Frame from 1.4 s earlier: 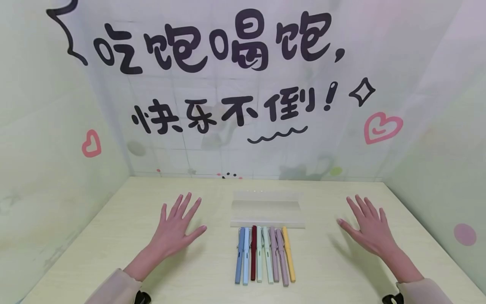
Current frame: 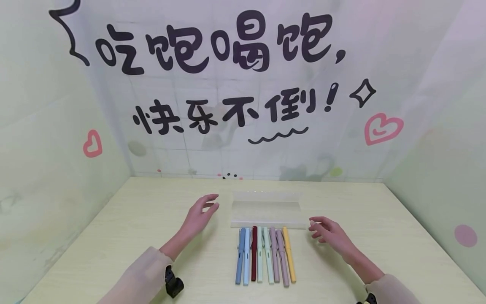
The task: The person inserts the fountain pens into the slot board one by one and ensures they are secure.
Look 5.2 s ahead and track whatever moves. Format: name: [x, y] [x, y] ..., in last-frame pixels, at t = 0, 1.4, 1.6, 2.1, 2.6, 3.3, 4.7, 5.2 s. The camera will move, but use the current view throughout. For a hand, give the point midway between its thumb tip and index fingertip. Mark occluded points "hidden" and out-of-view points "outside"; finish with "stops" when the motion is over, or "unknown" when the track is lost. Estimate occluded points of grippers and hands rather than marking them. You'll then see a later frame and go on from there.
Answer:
yellow fountain pen: [290, 254] [291, 255] [292, 255] [297, 258] [299, 257] [296, 246] [300, 213] [301, 202]
left hand: [212, 199] [227, 192] stops
right hand: [304, 220] [277, 236] [278, 236] [277, 237] [279, 234] [280, 221] [290, 190] [293, 182]

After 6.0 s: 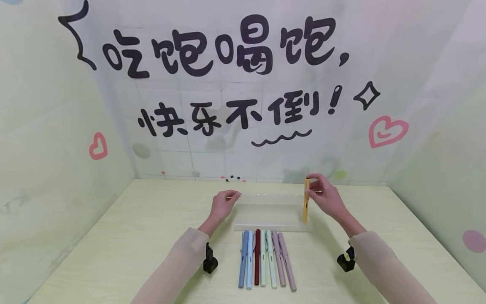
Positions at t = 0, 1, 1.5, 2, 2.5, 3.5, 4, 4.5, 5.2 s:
right hand: [299, 185] [296, 186] [297, 186] [299, 185] [302, 186] [279, 222] [273, 235] [273, 239] [277, 239]

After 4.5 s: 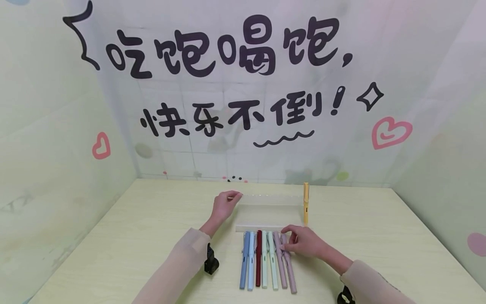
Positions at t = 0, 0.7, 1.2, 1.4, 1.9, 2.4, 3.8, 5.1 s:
mauve fountain pen: [289, 263] [292, 263] [293, 260] [293, 259] [292, 252] [293, 241] [301, 209] [301, 202]
right hand: [274, 240] [278, 240] [279, 236] [280, 233] [280, 226] [282, 216] [294, 187] [294, 185]

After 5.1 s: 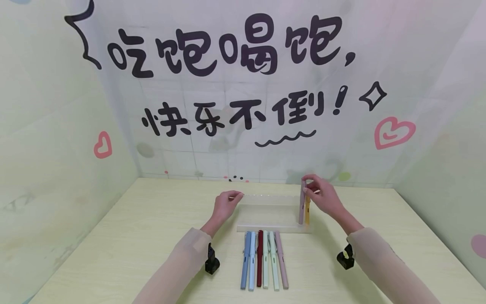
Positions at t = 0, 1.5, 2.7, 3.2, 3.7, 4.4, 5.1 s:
right hand: [296, 185] [294, 188] [289, 201] [281, 214] [275, 229] [269, 240] [272, 242]

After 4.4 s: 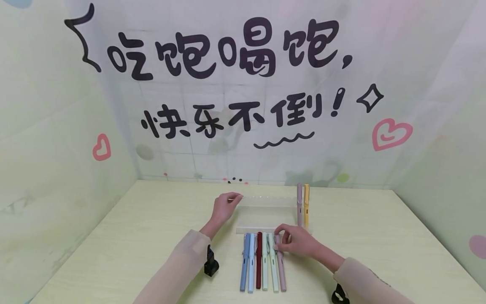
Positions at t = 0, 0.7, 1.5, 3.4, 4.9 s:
mauve fountain pen: [280, 263] [284, 265] [284, 260] [294, 216] [295, 204]
right hand: [268, 241] [271, 243] [272, 234] [284, 193] [289, 186]

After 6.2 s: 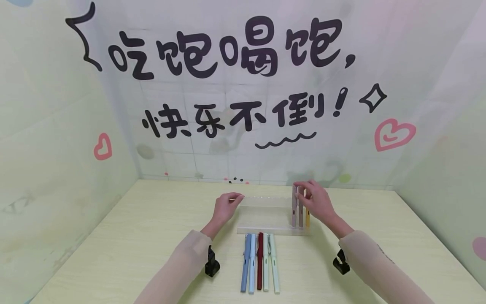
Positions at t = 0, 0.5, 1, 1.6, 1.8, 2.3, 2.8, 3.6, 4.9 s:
right hand: [288, 190] [287, 190] [287, 189] [287, 188] [285, 191] [279, 208] [270, 223] [260, 241] [267, 243]

